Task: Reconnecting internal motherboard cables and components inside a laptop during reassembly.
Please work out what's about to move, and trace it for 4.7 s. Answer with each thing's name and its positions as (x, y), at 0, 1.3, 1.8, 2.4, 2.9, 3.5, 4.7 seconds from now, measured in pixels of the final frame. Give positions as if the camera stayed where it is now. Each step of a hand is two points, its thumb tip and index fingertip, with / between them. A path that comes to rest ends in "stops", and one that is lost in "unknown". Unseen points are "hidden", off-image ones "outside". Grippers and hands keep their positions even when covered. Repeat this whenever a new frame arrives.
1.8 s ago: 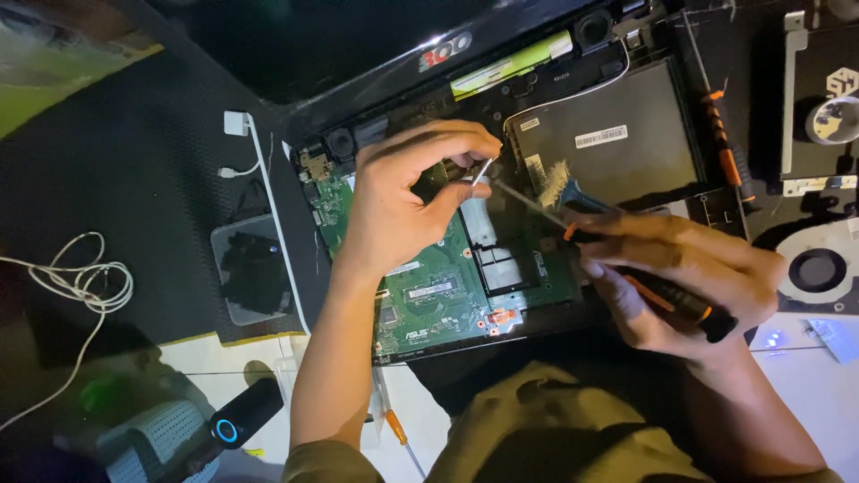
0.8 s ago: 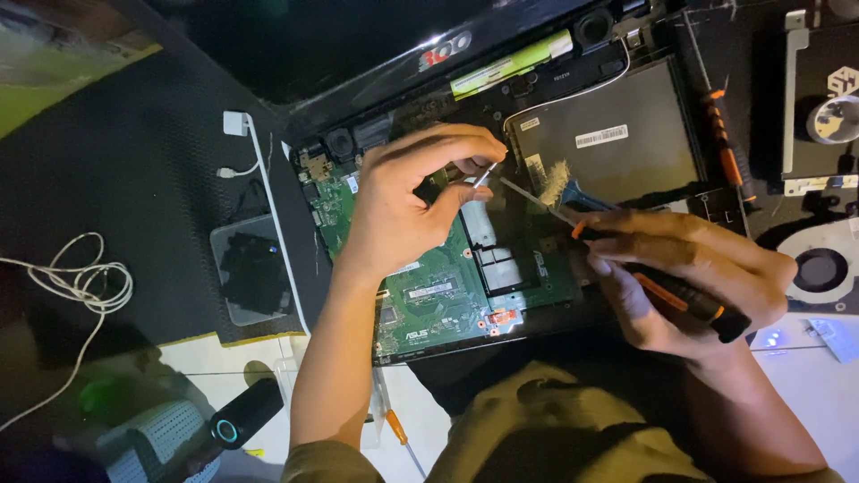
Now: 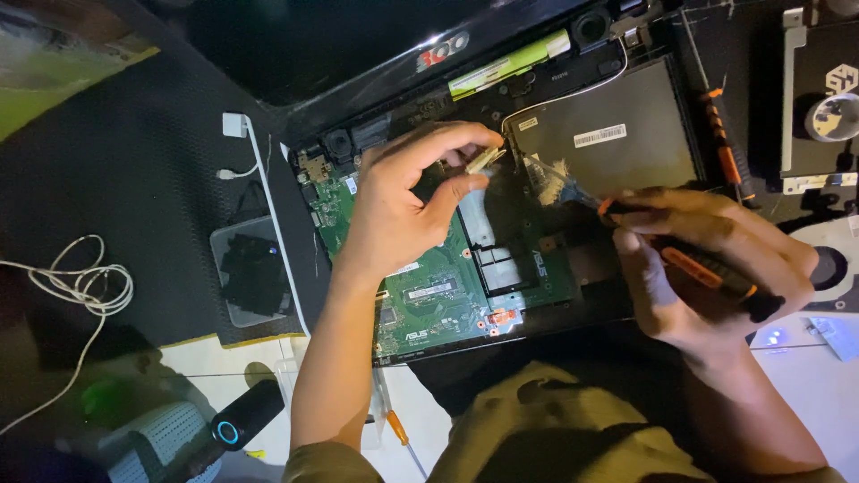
small Wi-Fi card with white label: (485, 158) (454, 152) (451, 156) stops
black and orange screwdriver: (671, 251) (712, 237) (732, 239) (824, 232) (777, 208) (769, 206) (763, 213)
left hand: (482, 172)/(496, 145) (484, 176)/(454, 135) (481, 182)/(454, 139) (456, 254)/(429, 190) (503, 357)/(486, 298) (505, 352)/(481, 305) (480, 312)/(404, 222)
right hand: (626, 216)/(632, 229) (664, 197)/(671, 213) (698, 203)/(707, 208) (814, 213)/(858, 204) (756, 217)/(782, 222) (832, 200)/(795, 164) (760, 200)/(779, 189)

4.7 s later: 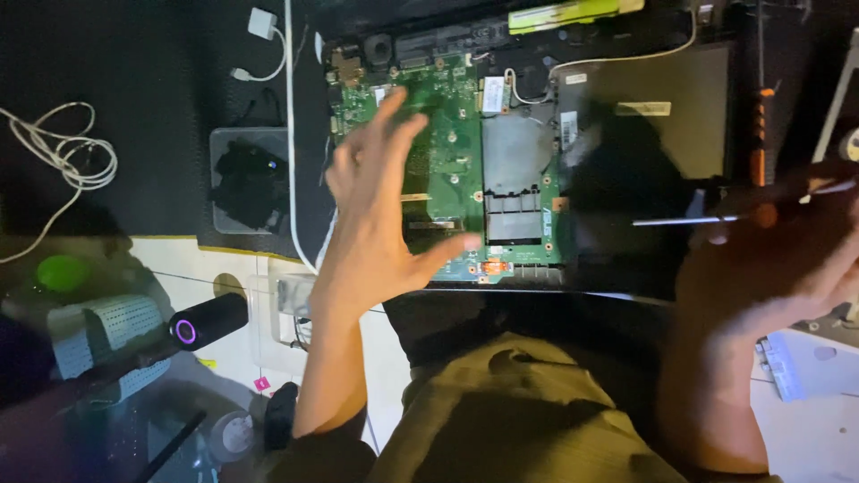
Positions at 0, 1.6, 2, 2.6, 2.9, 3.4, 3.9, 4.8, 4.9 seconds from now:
black and orange screwdriver: (778, 215) (763, 211) (756, 200) (712, 204) (750, 150) (722, 49) (559, 146) outside outside
left hand: (484, 242)/(433, 131) (485, 232)/(363, 162) (398, 126)/(341, 67) (391, 87)/(295, 3) (395, 87)/(340, 29) (380, 82)/(347, 43) (546, 194)/(559, 150) (293, 0)/outside (298, 4)/outside
right hand: (779, 203)/(803, 193) (785, 194)/(776, 191) (808, 171)/(770, 218) (785, 163)/(747, 196) (731, 130)/(698, 165) outside (571, 199)/(595, 135) (702, 77)/(647, 121) (702, 85)/(651, 115)

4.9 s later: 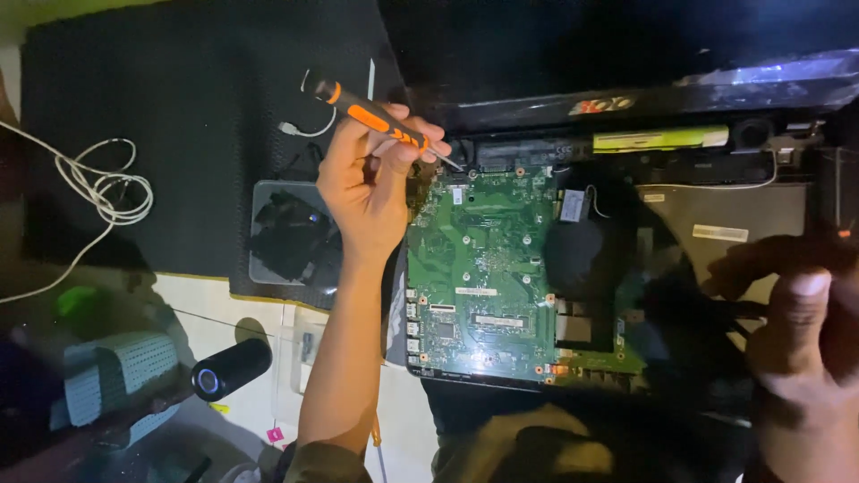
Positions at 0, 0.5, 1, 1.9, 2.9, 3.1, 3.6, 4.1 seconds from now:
black and orange screwdriver: (380, 122) (392, 123) (394, 129) (400, 132) (399, 136) (408, 132) (417, 131) (439, 128)
left hand: (408, 142)/(405, 117) (427, 145)/(422, 118) (423, 145)/(430, 131) (424, 147)/(436, 150) (430, 148)/(436, 145) (451, 147)/(440, 132) (445, 141)/(454, 144) (473, 150)/(459, 147)
right hand: (808, 269)/(733, 261) (788, 276)/(717, 278) (784, 280)/(707, 283) (780, 294)/(703, 299) (764, 288)/(698, 297) (763, 289)/(695, 304) (763, 280)/(701, 297) (773, 293)/(705, 298)

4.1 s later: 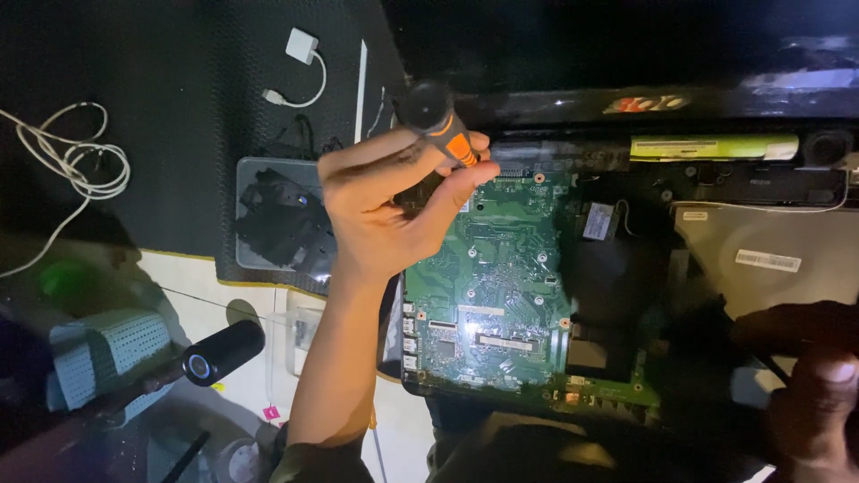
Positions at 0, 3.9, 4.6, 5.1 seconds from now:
black and orange screwdriver: (450, 136) (456, 162) (440, 152) (492, 173)
left hand: (492, 166)/(474, 161) (460, 159)/(489, 195) (449, 159)/(480, 191) (495, 186)/(526, 196)

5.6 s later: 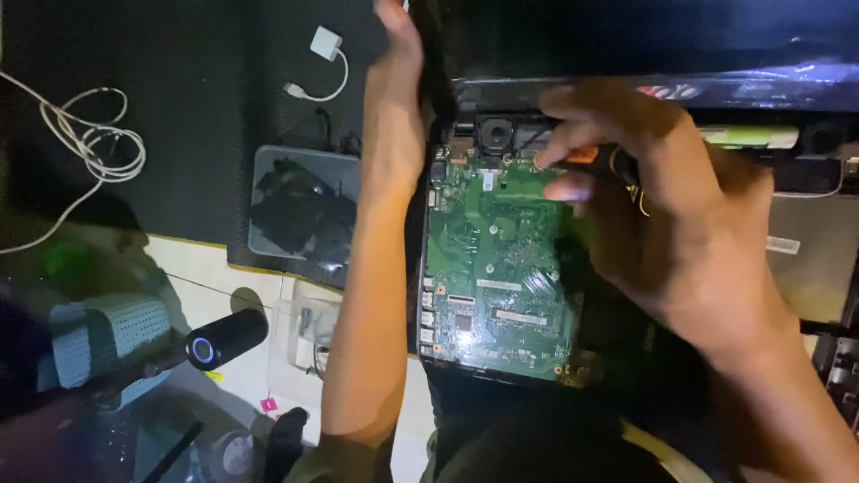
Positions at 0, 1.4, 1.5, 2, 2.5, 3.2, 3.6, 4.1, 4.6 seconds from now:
black and orange screwdriver: (591, 154) (591, 135) (577, 112) (511, 115) (513, 116) (815, 234) (812, 233) (816, 238) (834, 240)
left hand: (390, 27)/(406, 28) (499, 156)/(452, 55) (498, 159)/(449, 55) (489, 166)/(436, 49) (492, 163)/(449, 79) (504, 158)/(463, 70) (515, 158)/(457, 54) (511, 160)/(449, 46) (510, 154)/(457, 47)
right hand: (561, 156)/(574, 105) (593, 132)/(550, 85) (605, 120)/(549, 77) (562, 125)/(479, 112) (554, 115)/(470, 101) outside outside outside outside

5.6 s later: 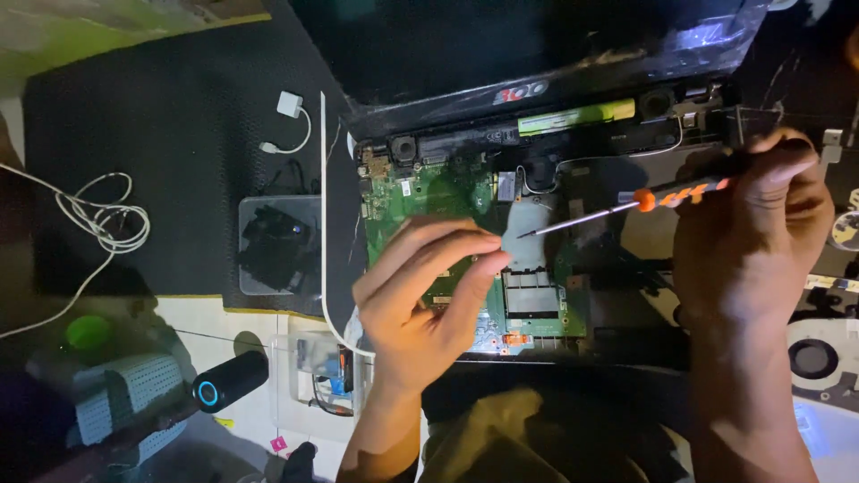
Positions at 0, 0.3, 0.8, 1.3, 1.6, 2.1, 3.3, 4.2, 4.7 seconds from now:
black and orange screwdriver: (664, 197) (659, 200) (646, 220) (826, 199) (784, 211) (779, 194) stops
black and orange screwdriver: (748, 211) (748, 211) (748, 211) (748, 211) (748, 211) (752, 216) (572, 156) (405, 104) (399, 100)
left hand: (503, 253)/(495, 240) (527, 260)/(523, 250) (569, 305)/(567, 295) (399, 170)/(330, 119) (416, 164)/(367, 101) (406, 156)/(363, 99) (403, 172)/(333, 107) (396, 177)/(337, 106) (399, 178)/(339, 106)
right hand: (787, 156)/(741, 157) (760, 157)/(727, 148) (718, 157)/(673, 148) (797, 231)/(825, 271) (781, 239)/(801, 268) (762, 235)/(782, 218) (564, 168)/(577, 152) (424, 105)/(374, 102) (382, 108)/(378, 109)

